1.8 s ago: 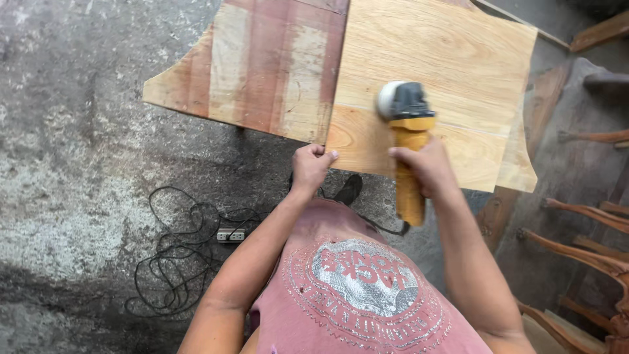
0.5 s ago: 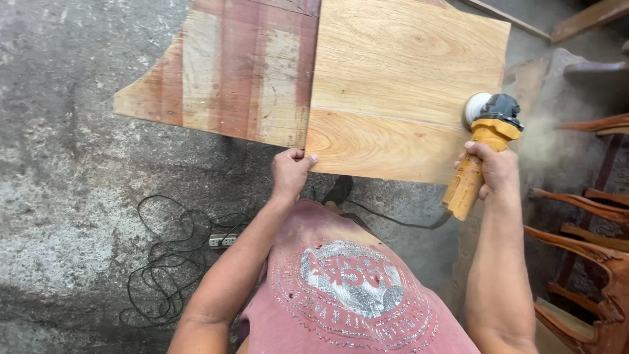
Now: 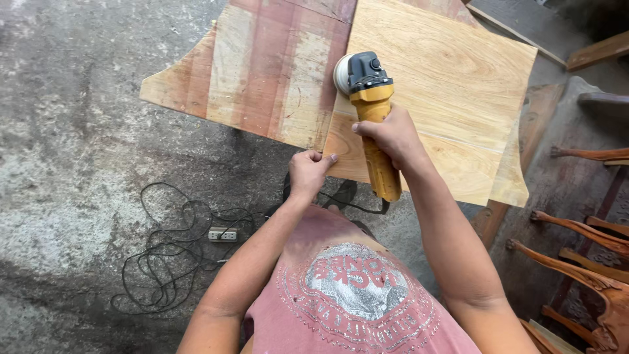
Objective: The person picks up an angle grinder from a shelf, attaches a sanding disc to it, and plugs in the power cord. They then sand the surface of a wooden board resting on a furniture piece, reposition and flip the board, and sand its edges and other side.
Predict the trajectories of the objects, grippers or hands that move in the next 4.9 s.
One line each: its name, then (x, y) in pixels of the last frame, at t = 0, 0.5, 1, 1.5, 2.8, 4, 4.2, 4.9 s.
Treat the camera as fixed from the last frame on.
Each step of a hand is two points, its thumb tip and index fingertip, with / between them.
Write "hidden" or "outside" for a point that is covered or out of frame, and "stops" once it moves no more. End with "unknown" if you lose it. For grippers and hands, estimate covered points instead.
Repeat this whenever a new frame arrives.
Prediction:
yellow angle grinder with sanding disc: (374, 113) (475, 142) (491, 142) (387, 100) (463, 110) (483, 109) (518, 117) (399, 64)
left hand: (335, 156)/(327, 166) (332, 159)/(326, 168) (337, 140)/(323, 134) (345, 110)/(336, 94) stops
right hand: (359, 127)/(367, 116) (457, 147)/(463, 143) (474, 144)/(477, 142) (371, 111)/(379, 98) (445, 115)/(450, 113) (465, 111)/(472, 108) (499, 116)/(504, 117) (381, 73)/(389, 69)

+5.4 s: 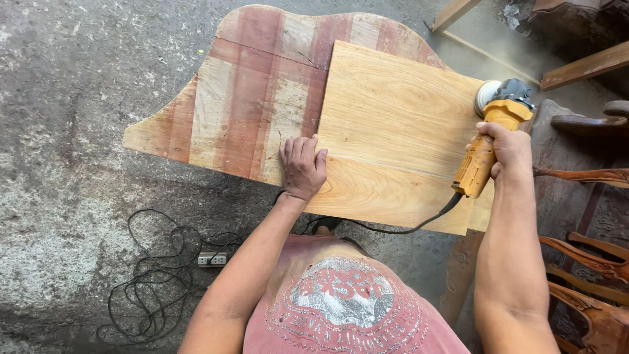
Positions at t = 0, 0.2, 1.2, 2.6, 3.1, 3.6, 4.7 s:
yellow angle grinder with sanding disc: (497, 130) (443, 112) (491, 143) (451, 166) (445, 159) (455, 134) (358, 189)
left hand: (325, 152)/(315, 136) (325, 151)/(316, 135) (315, 150)/(307, 135) (434, 219)/(430, 164) (434, 215)/(427, 158) (440, 190)/(429, 133) (378, 246)/(357, 196)
right hand: (481, 124)/(482, 127) (428, 115)/(433, 112) (474, 140)/(477, 145) (431, 160)/(428, 165) (426, 154)/(431, 157) (442, 129)/(440, 134) (342, 192)/(359, 185)

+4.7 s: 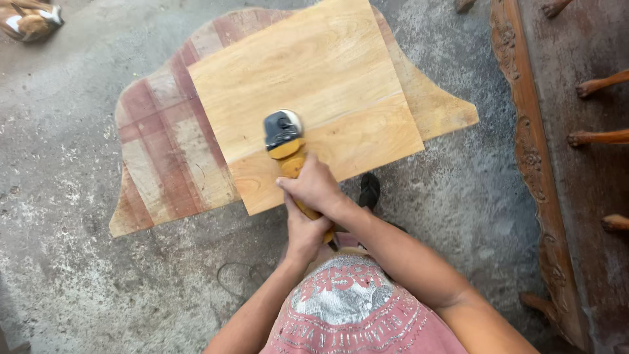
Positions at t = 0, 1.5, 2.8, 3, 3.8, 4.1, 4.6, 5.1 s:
yellow angle grinder with sanding disc: (293, 167) (381, 170) (291, 236) (278, 238) (449, 181) (365, 195) (314, 189) (389, 153)
left hand: (337, 208)/(295, 174) (407, 228)/(363, 181) (338, 268)/(289, 246) (328, 269)/(283, 251) (465, 243)/(419, 188) (400, 246)/(345, 207) (361, 229)/(309, 207) (419, 207)/(367, 165)
right hand: (282, 179)/(303, 161) (364, 182)/(376, 169) (281, 253)/(297, 225) (272, 256)/(287, 227) (430, 188)/(436, 181) (350, 210)/(355, 200) (306, 208)/(314, 191) (374, 164)/(381, 158)

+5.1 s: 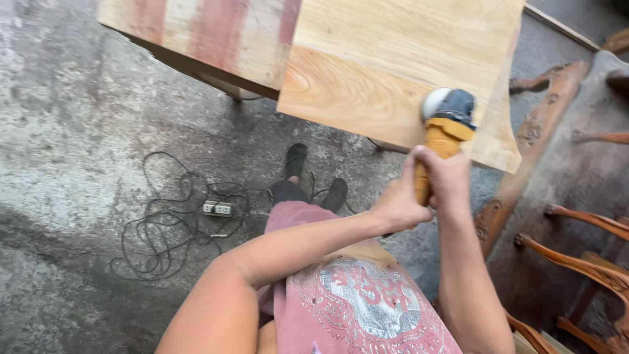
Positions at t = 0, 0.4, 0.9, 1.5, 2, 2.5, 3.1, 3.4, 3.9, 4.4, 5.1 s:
yellow angle grinder with sanding disc: (440, 147) (316, 84) (461, 118) (389, 53) (543, 192) (564, 250) (550, 318) (557, 336) (614, 316) (545, 269) (487, 237)
light rectangular wooden board: (398, 59) (398, 59) (398, 59) (398, 59) (392, 53) (392, 12) (562, 78) (593, 83) (583, 80) (576, 76) (564, 65)
left hand: (431, 208)/(410, 144) (344, 148)/(300, 101) (444, 179)/(427, 118) (405, 118)/(373, 68) (372, 133)/(396, 111) outside/(386, 6) (607, 55)/outside (626, 87)/outside (613, 81)/outside (608, 78)/outside (597, 62)/outside
right hand: (419, 147)/(426, 148) (302, 96)/(315, 83) (437, 113)/(443, 118) (368, 60)/(379, 57) (533, 181)/(539, 178) (554, 242)/(562, 235) (542, 322)/(541, 293) (559, 346)/(552, 305) (628, 336)/(604, 277) (551, 282)/(536, 242) (496, 241)/(483, 217)

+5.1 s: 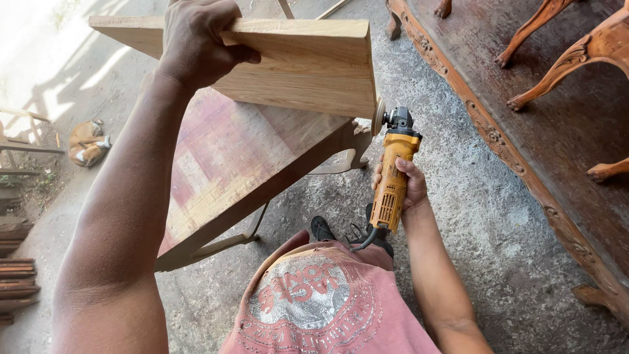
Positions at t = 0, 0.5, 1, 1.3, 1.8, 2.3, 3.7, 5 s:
yellow angle grinder with sanding disc: (396, 163) (412, 169) (452, 157) (454, 153) (416, 125) (384, 125) (410, 156) (393, 157)
light rectangular wooden board: (267, 65) (275, 67) (214, 63) (248, 74) (247, 59) (245, 58) (258, 63) (274, 61)
left hand: (253, 58)/(229, 41) (247, 60)/(237, 30) outside/(76, 6) (170, 35)/(156, 57) (176, 5)/(149, 37) (172, 0)/(153, 31) outside/(171, 31) (191, 1)/(194, 19)
right hand: (398, 160)/(381, 155) (413, 158)/(397, 155) (450, 157)/(438, 149) (450, 162)/(438, 143) (420, 136)/(389, 117) (388, 133)/(361, 117) (408, 149)/(392, 145) (392, 144)/(377, 145)

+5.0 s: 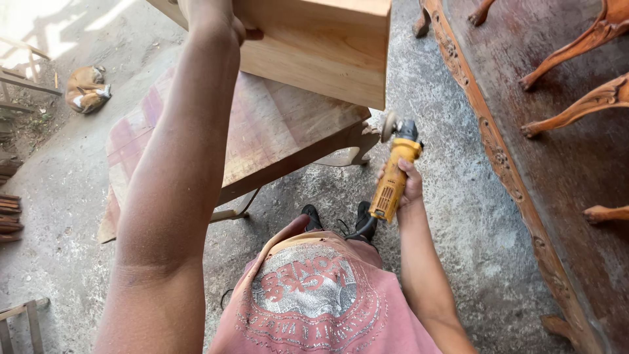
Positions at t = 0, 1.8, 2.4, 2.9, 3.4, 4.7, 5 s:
yellow angle grinder with sanding disc: (398, 166) (373, 212) (312, 165) (271, 168) (286, 164) (110, 204) (118, 202)
light rectangular wooden board: (295, 44) hidden (265, 118) (235, 128) (229, 139) (127, 113) (118, 109)
right hand: (400, 154)/(385, 151) (360, 215)/(372, 205) (302, 172)/(316, 163) (260, 174)/(274, 160) (274, 172)/(290, 160) (102, 235)/(121, 193) (110, 233)/(129, 192)

